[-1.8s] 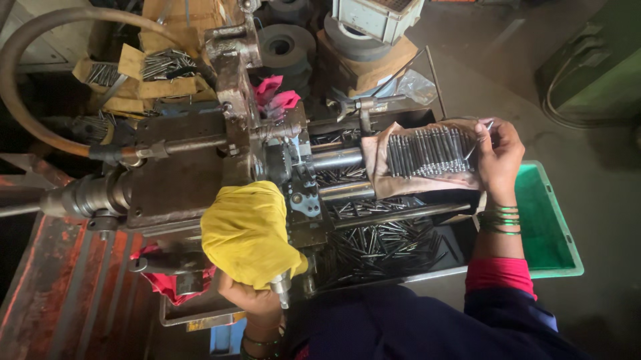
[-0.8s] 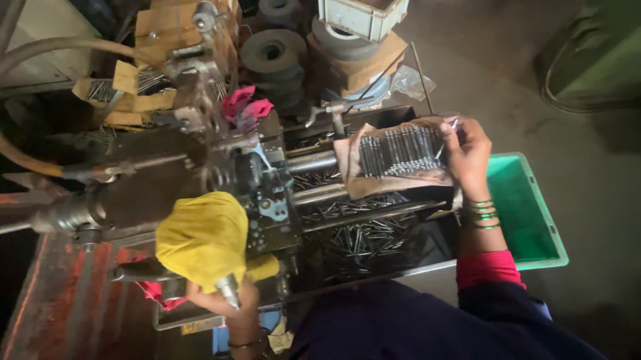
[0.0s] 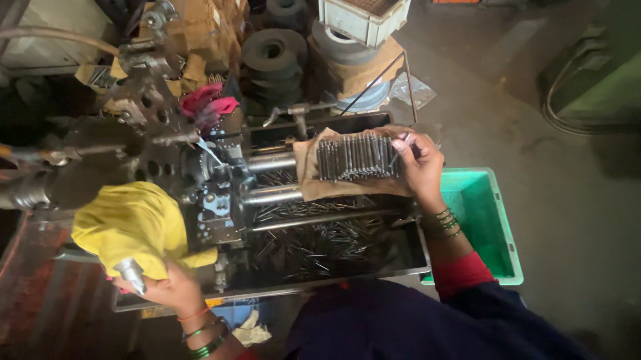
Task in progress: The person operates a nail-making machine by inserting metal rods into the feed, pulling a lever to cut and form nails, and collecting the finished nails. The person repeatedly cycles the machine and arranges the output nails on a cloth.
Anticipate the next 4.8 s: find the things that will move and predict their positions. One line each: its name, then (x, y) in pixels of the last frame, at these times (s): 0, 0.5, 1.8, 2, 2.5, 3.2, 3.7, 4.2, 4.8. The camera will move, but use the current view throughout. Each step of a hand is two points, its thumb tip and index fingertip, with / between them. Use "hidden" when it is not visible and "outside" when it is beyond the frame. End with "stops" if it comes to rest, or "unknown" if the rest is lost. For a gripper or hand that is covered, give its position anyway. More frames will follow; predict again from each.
machine lever covered in yellow cloth: (130, 230) (129, 231) (147, 222) (151, 222) stops
thin metal rod: (399, 150) (404, 151) (303, 166) (264, 164) (226, 162) (221, 165) (225, 165) (226, 167) (239, 163)
left hand: (163, 251)/(107, 267) (161, 249)/(126, 255) (173, 258)/(136, 253) (178, 258)/(136, 254) stops
right hand: (396, 143)/(400, 141) (399, 147)/(402, 145) (295, 164)/(295, 158) (258, 168)/(264, 165) (216, 168)/(228, 166) (214, 173)/(222, 166) (222, 171)/(227, 167) (224, 171)/(238, 174) (257, 152)/(250, 151)

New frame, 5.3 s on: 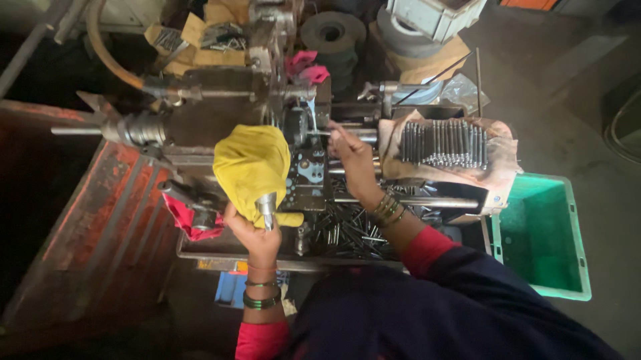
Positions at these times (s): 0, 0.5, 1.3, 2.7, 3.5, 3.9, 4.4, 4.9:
machine lever covered in yellow cloth: (252, 172) (249, 172) (253, 171) (241, 171) stops
left hand: (269, 204)/(239, 194) (266, 203)/(236, 194) (273, 205)/(238, 196) (260, 208)/(230, 197) (259, 204)/(234, 196) (259, 200)/(229, 196) stops
right hand: (336, 135)/(329, 123) (330, 135)/(315, 119) (346, 146)/(326, 131) (344, 161)/(335, 137) (459, 123)/(469, 116) (472, 124)/(482, 117) (525, 112)/(522, 108) (521, 118)/(520, 112)

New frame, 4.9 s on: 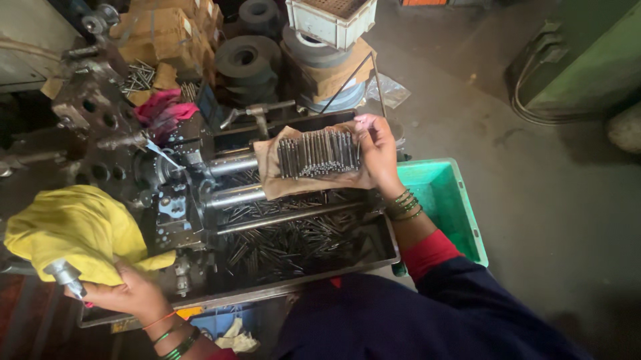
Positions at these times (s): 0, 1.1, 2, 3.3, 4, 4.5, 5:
machine lever covered in yellow cloth: (75, 235) (78, 233) (78, 232) (79, 232) (84, 230) stops
thin metal rod: (360, 142) (350, 138) (352, 140) (353, 128) (347, 128) (348, 129) (348, 133)
left hand: (115, 259)/(63, 271) (116, 260)/(77, 265) stops
right hand: (358, 125)/(357, 120) (347, 126)/(348, 121) (354, 123)/(355, 117) (346, 127)/(346, 122) (340, 128)/(341, 122) (341, 129)/(343, 125) (343, 129)/(345, 126)

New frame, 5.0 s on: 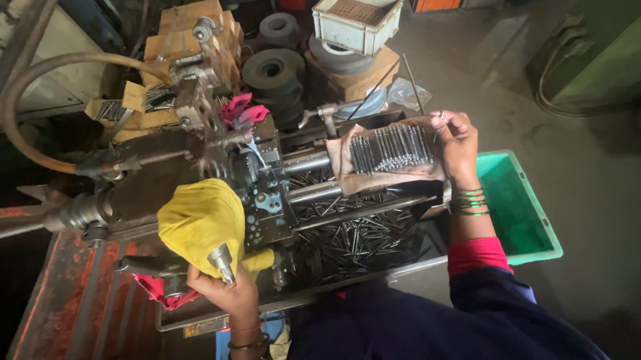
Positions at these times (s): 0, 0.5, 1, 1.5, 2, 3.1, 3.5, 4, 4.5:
machine lever covered in yellow cloth: (203, 225) (203, 224) (202, 224) (201, 224) (205, 225) (213, 224) (218, 226) stops
thin metal rod: (439, 124) (438, 127) (440, 134) (430, 179) (325, 172) (270, 166) stops
left hand: (233, 254)/(201, 256) (233, 257)/(199, 256) (233, 258)/(199, 255) (233, 260)/(198, 256) (236, 261)/(201, 256) (243, 257)/(206, 253) (247, 261)/(208, 254) stops
right hand: (434, 120)/(434, 117) (433, 121)/(433, 116) (448, 125)/(443, 121) (458, 160)/(465, 160) (328, 169)/(319, 169) (270, 163)/(275, 165) (261, 170)/(272, 172) (264, 172)/(265, 171) (264, 171)/(266, 170)

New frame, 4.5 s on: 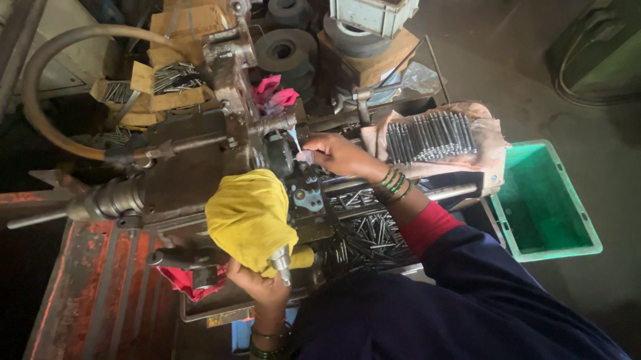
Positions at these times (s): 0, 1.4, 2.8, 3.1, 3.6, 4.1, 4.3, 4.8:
machine lever covered in yellow cloth: (251, 219) (250, 220) (243, 218) (239, 218) stops
thin metal rod: (304, 154) (333, 149) (299, 157) (304, 158) hidden hidden hidden hidden
left hand: (286, 254)/(242, 250) (287, 256)/(242, 252) (273, 247)/(236, 248) (268, 252)/(235, 249) (266, 251)/(238, 252) (269, 249)/(238, 255) (265, 247)/(236, 257) (270, 249)/(239, 257)
right hand: (303, 158)/(303, 156) (342, 146)/(341, 148) (320, 160)/(301, 143) (328, 170)/(308, 151) (424, 149)/(416, 139) (496, 118)/(495, 112) (494, 121)/(496, 112) (492, 127)/(496, 116)

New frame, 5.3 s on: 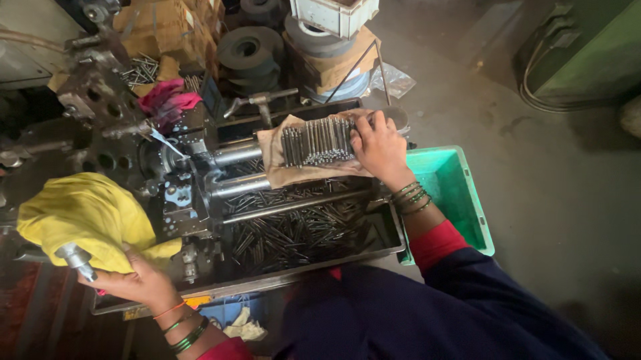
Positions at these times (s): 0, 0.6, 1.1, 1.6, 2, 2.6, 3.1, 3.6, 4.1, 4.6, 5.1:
thin metal rod: hidden hidden hidden hidden hidden (368, 134) (359, 124) stops
left hand: (126, 247)/(80, 259) (124, 245)/(80, 255) (125, 247)/(72, 266) (127, 248)/(69, 266) (125, 246)/(82, 254) (129, 248)/(86, 253) (133, 249)/(90, 255) (132, 249)/(81, 257) (137, 254)/(95, 262) (152, 256)/(105, 262) (143, 279)/(105, 270)
right hand: (353, 135)/(360, 124) (349, 135)/(356, 122) (348, 134)/(357, 120) (348, 135)/(357, 125) (350, 134)/(364, 127) (360, 126)/(369, 120) (352, 117)/(356, 115) (347, 123)/(350, 117) stops

